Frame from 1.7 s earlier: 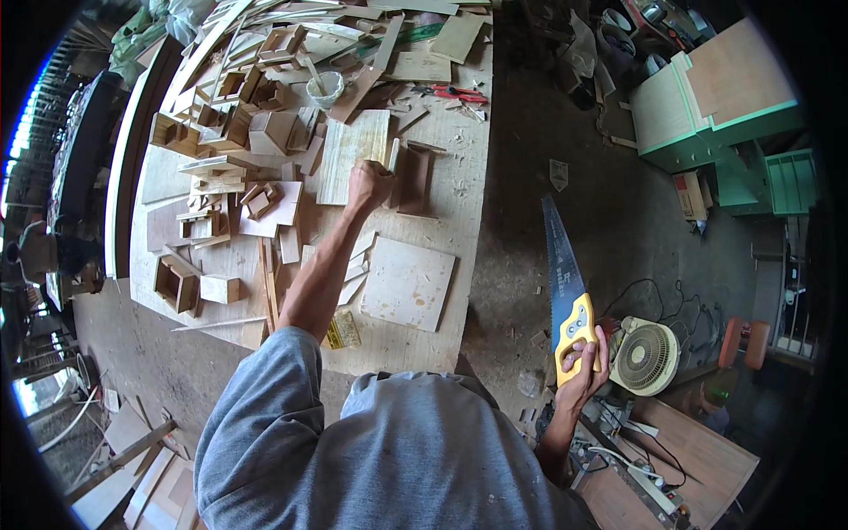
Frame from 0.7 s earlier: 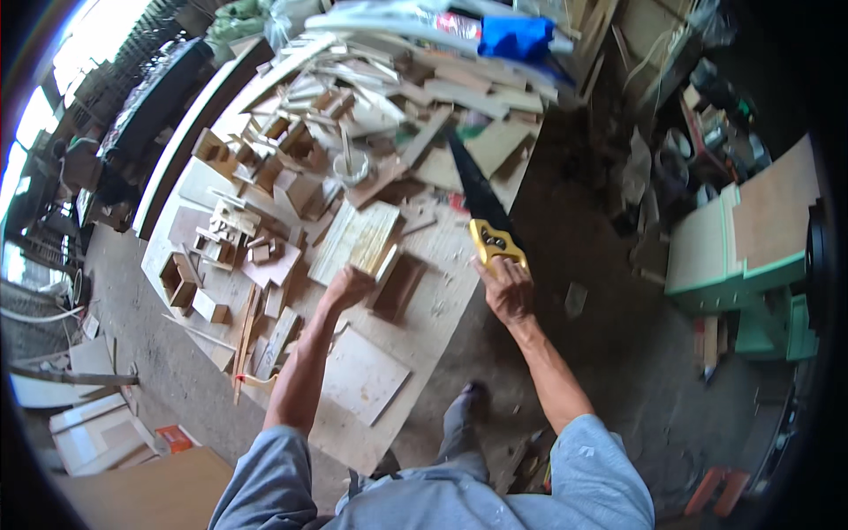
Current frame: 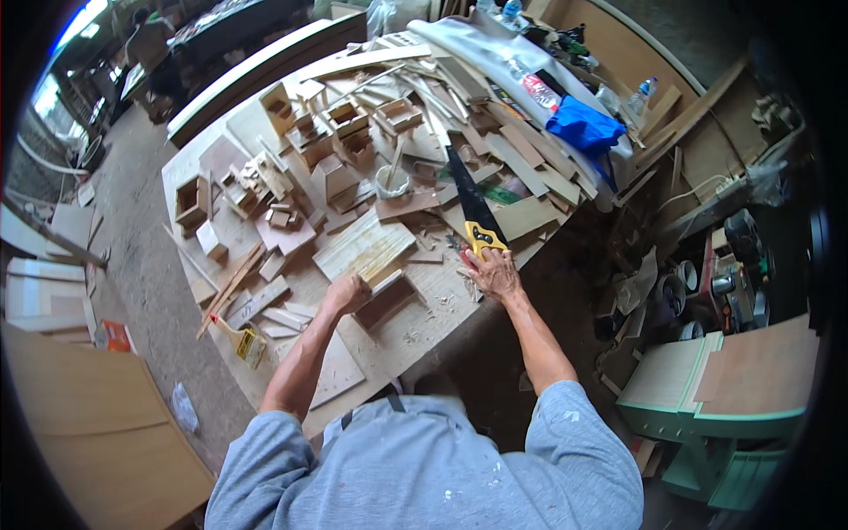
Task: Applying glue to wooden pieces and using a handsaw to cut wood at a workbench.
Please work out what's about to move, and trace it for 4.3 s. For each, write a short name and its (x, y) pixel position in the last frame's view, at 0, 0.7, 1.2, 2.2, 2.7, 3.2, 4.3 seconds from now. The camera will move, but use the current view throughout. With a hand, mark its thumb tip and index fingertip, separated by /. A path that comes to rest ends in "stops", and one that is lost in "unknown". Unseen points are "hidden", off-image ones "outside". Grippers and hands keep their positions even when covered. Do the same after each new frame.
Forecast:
small pale wooden slat: (384, 284) (374, 285) (365, 295) (372, 291) (373, 290) (374, 289) (366, 277)
left hand: (367, 293)/(363, 296) (360, 297)/(358, 294) (344, 299)/(344, 308) (353, 304)/(351, 302) (352, 304)/(350, 303) (353, 304)/(351, 301) (349, 292)/(347, 285)
right hand: (471, 269)/(470, 251) (389, 271)/(382, 265) (391, 284)/(380, 279) (389, 276)/(379, 272) (393, 268)/(391, 266) (394, 269)/(393, 268) (394, 253)/(383, 253)

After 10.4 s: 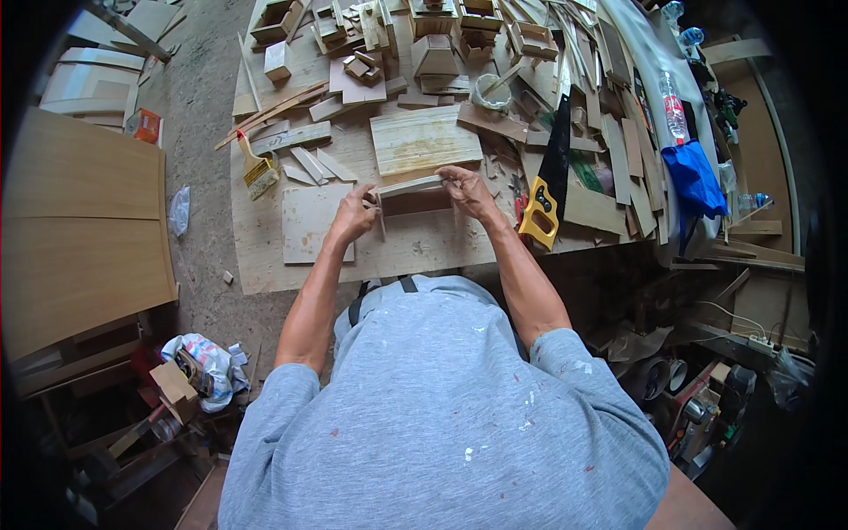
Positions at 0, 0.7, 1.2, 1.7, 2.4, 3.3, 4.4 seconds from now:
handsaw with yellow handle: (553, 175) (553, 175) (550, 177) (630, 270) (303, 396) (233, 305) (231, 299)
small pale wooden slat: (408, 185) (434, 184) (415, 227) (304, 245) (272, 262) (282, 256) hidden
left hand: (377, 211)/(374, 186) (434, 204)/(438, 161) (422, 231)/(425, 181) (310, 263)/(326, 237) (284, 287)/(295, 279) (288, 278)/(309, 262) unknown
right hand: (447, 183)/(439, 173) (477, 180)/(477, 173) (530, 244)/(539, 212) (571, 323)/(589, 316) (277, 425)/(298, 417) (201, 316)/(216, 315) (199, 306)/(215, 309)

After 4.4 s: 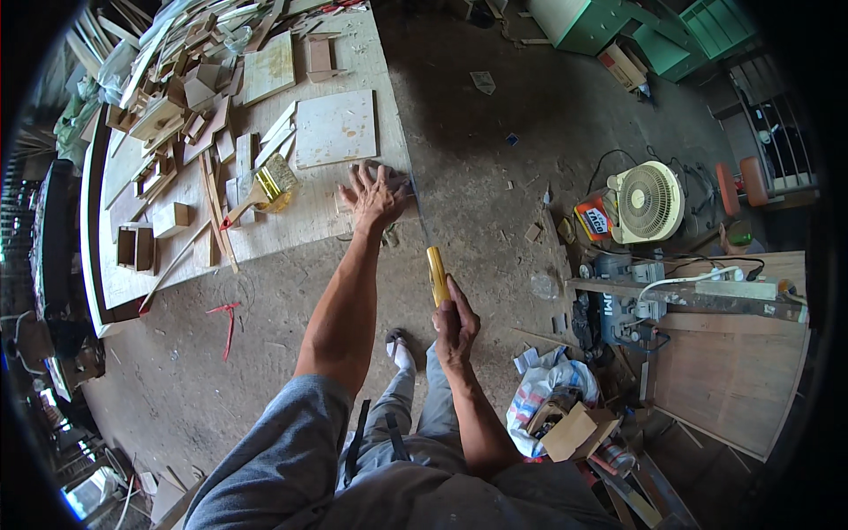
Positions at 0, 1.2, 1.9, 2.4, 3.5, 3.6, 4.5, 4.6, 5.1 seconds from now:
handsaw with yellow handle: (428, 241) (426, 241) (432, 250) (427, 211) (431, 221) (431, 222) (429, 219) (430, 223) (427, 232)
right hand: (446, 304)/(449, 278) (443, 312)/(450, 283) (455, 309)/(455, 285) (451, 276)/(446, 256) (457, 287)/(453, 266) (455, 290)/(451, 269) (459, 270)/(445, 273) (454, 271)/(449, 266) (445, 280)/(444, 269)

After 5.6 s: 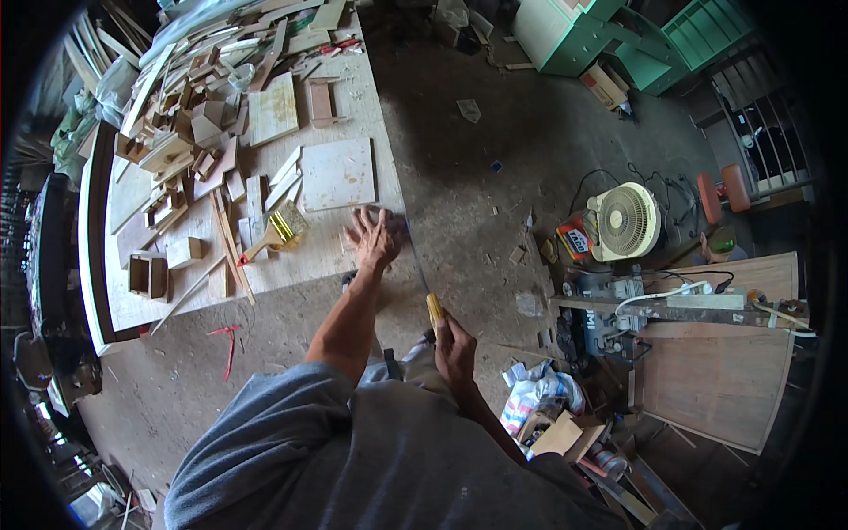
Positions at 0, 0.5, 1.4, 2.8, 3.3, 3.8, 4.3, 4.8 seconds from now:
handsaw with yellow handle: (424, 281) (421, 273) (422, 268) (428, 231) (425, 221) (434, 219) (423, 240) (410, 242)
right hand: (439, 312)/(438, 302) (440, 309)/(438, 303) (441, 311)/(439, 302) (443, 261)/(453, 247) (442, 250)/(454, 236) (459, 262)/(464, 245) (442, 296)/(442, 280) (420, 282)/(421, 271)

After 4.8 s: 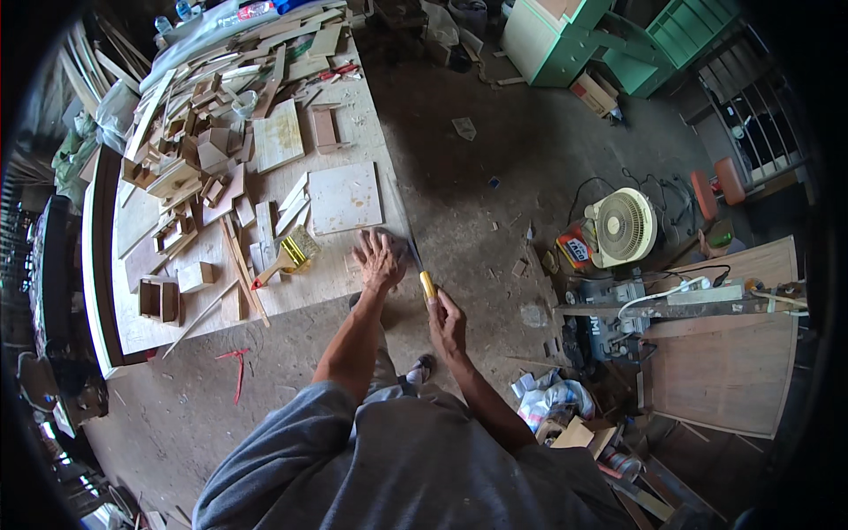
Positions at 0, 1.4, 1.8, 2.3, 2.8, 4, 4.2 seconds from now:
handsaw with yellow handle: (419, 262) (421, 272) (424, 287) (419, 272) (421, 274) stops
right hand: (431, 300)/(431, 290) (439, 316)/(437, 306) (439, 321)/(438, 313) (438, 315)/(436, 308) (442, 318)/(439, 310) (444, 325)/(441, 317) (444, 326)/(442, 316)

